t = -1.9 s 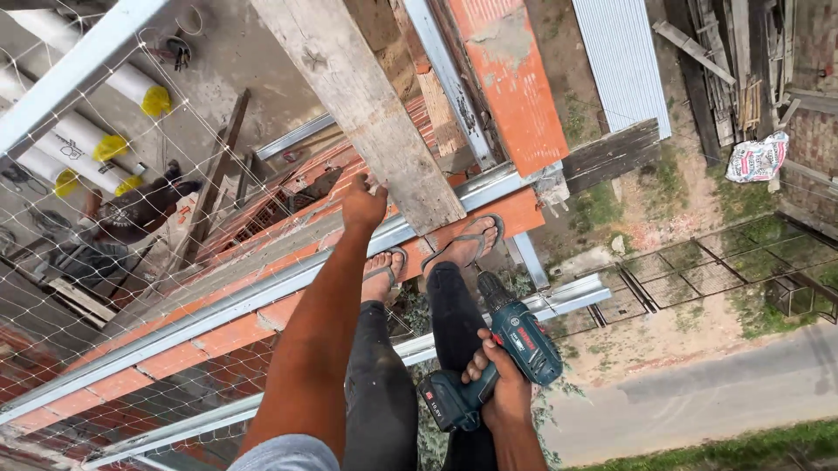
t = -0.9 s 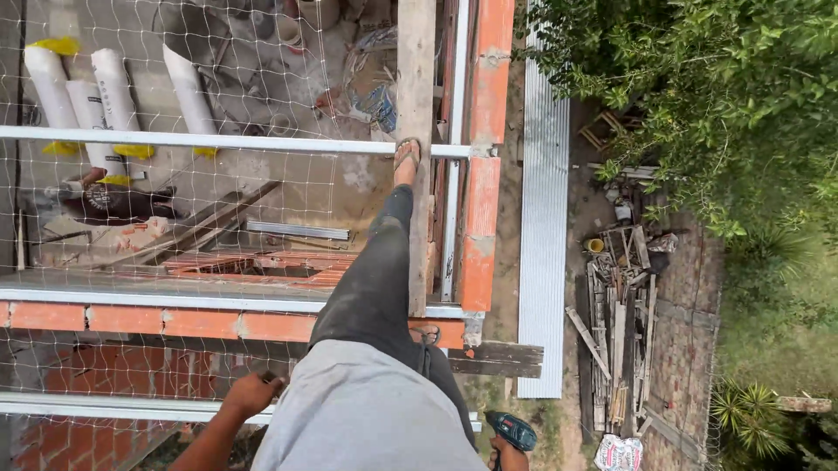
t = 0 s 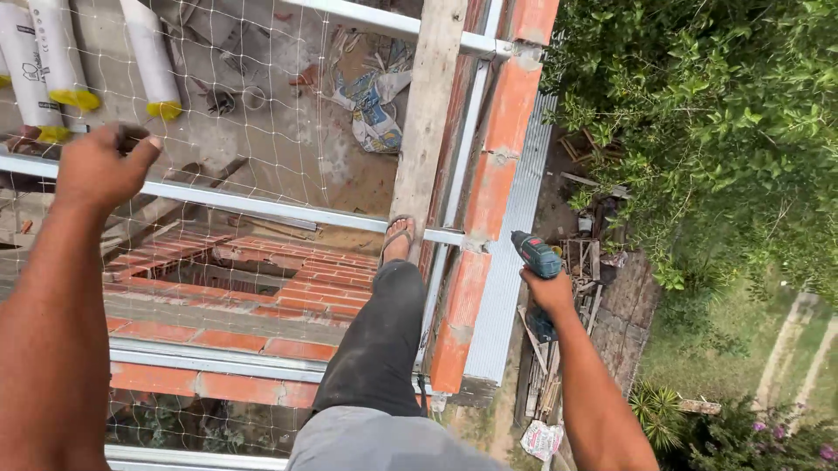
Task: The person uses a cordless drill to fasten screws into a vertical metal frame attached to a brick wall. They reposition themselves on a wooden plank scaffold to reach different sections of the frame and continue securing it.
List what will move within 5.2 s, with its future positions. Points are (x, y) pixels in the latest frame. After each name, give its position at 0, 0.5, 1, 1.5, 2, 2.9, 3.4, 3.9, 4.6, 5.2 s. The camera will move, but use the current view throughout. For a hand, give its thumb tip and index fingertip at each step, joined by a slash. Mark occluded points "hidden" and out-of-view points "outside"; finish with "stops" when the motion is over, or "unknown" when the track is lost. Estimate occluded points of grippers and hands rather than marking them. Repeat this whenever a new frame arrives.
teal Bosch cordless drill: (540, 264) (584, 176) (614, 202) outside outside outside outside outside outside outside
left hand: (155, 140)/(144, 139) outside (29, 225)/(35, 244) (86, 19)/(90, 38) (88, 20)/(96, 52) outside outside outside outside outside
right hand: (522, 272)/(529, 269) (565, 188)/(573, 194) (587, 210)/(590, 221) outside outside outside outside outside outside outside

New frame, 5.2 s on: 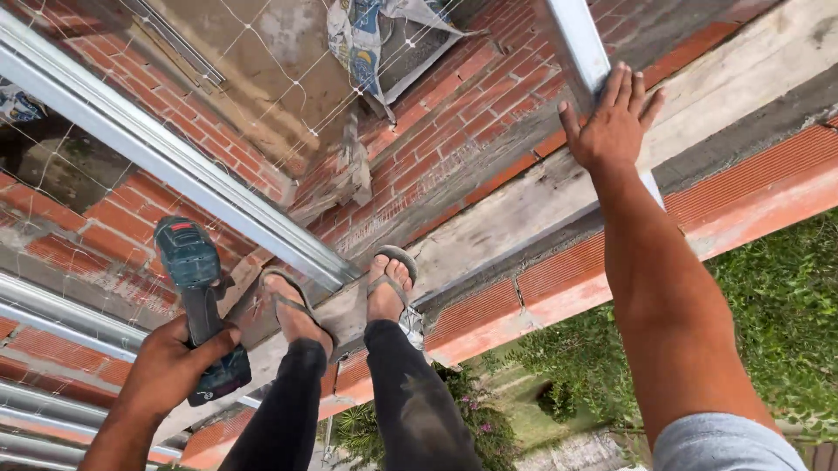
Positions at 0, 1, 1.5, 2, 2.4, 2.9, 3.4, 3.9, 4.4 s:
teal Bosch cordless drill: (198, 290) outside (184, 266) outside (236, 389) (459, 313) (678, 229) (678, 100) (635, 145)
left hand: (232, 336)/(230, 338) outside (254, 342)/(234, 327) outside (334, 410)/(323, 390) (455, 359)/(448, 332) (609, 283)/(604, 251) (259, 219)/(244, 222) (258, 205)/(252, 204)
right hand: (561, 100)/(623, 65) (571, 89)/(620, 59) (575, 89)/(617, 60) (579, 86)/(622, 58) (579, 87)/(612, 66) (578, 111)/(613, 74) (615, 226)/(629, 213) (632, 113)/(692, 121) (600, 121)/(644, 123)

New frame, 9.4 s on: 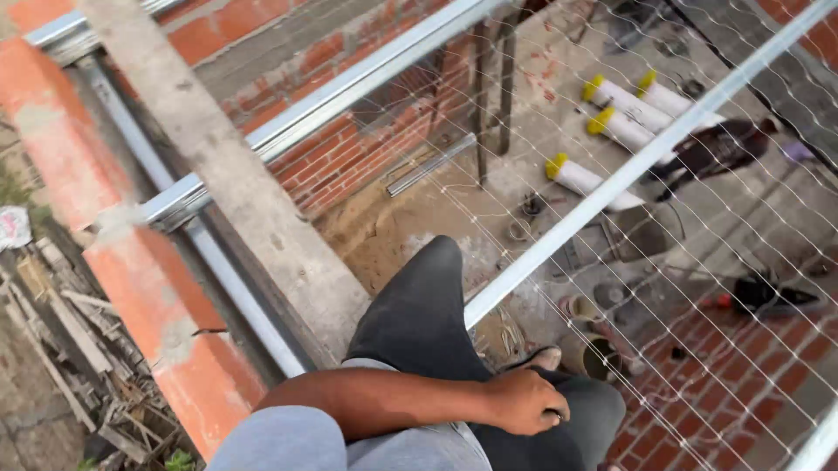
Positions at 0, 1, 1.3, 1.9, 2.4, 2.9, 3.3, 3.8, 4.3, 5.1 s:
teal Bosch cordless drill: hidden outside outside (583, 433) (587, 432) (630, 427) (584, 285) (586, 235) (582, 224) (583, 224)
small metal screw: hidden hidden (547, 344) (544, 290) (521, 300) (582, 306) (541, 243) (537, 226) (529, 227) (512, 212)
left hand: (550, 410)/(562, 411) (464, 291)/(460, 280) (566, 328)/(571, 328) (541, 282)/(545, 291) (515, 299)/(524, 305) (576, 300)/(587, 308) (537, 235)/(546, 240) (538, 228)/(541, 230) (529, 224)/(532, 231) (519, 212)/(519, 221)

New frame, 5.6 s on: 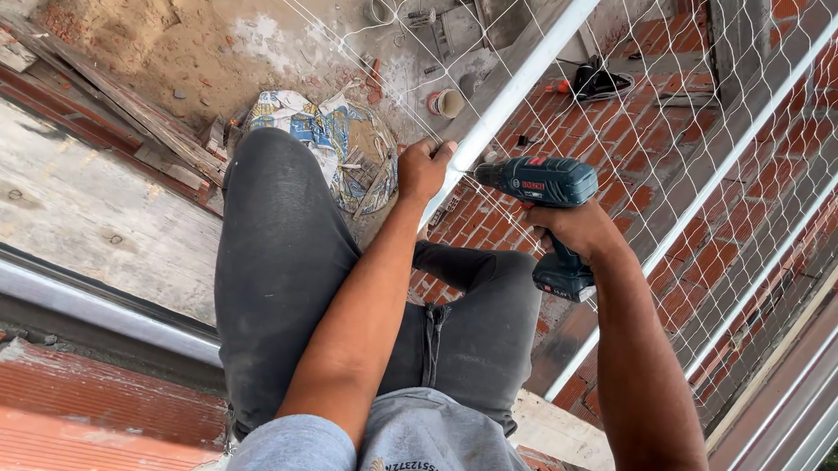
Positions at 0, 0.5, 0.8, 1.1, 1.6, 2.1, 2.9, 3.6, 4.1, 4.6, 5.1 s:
teal Bosch cordless drill: (550, 198) (544, 203) (543, 204) (544, 209) (544, 199) (544, 200) (540, 202) (535, 203) (538, 208) stops
left hand: (452, 146)/(450, 153) (448, 153)/(446, 158) (449, 147)/(447, 148) (453, 142)/(449, 133) (448, 150)/(455, 132) (444, 155)/(450, 136) (444, 155)/(451, 140) (440, 155)/(448, 139) stops
right hand: (525, 217)/(532, 223) (517, 219)/(525, 231) (519, 220)/(528, 230) (514, 221)/(520, 229) (515, 216)/(529, 229) (524, 221)/(533, 233) (516, 223)/(525, 223) (504, 226)/(515, 216) (517, 234)/(529, 222) stops

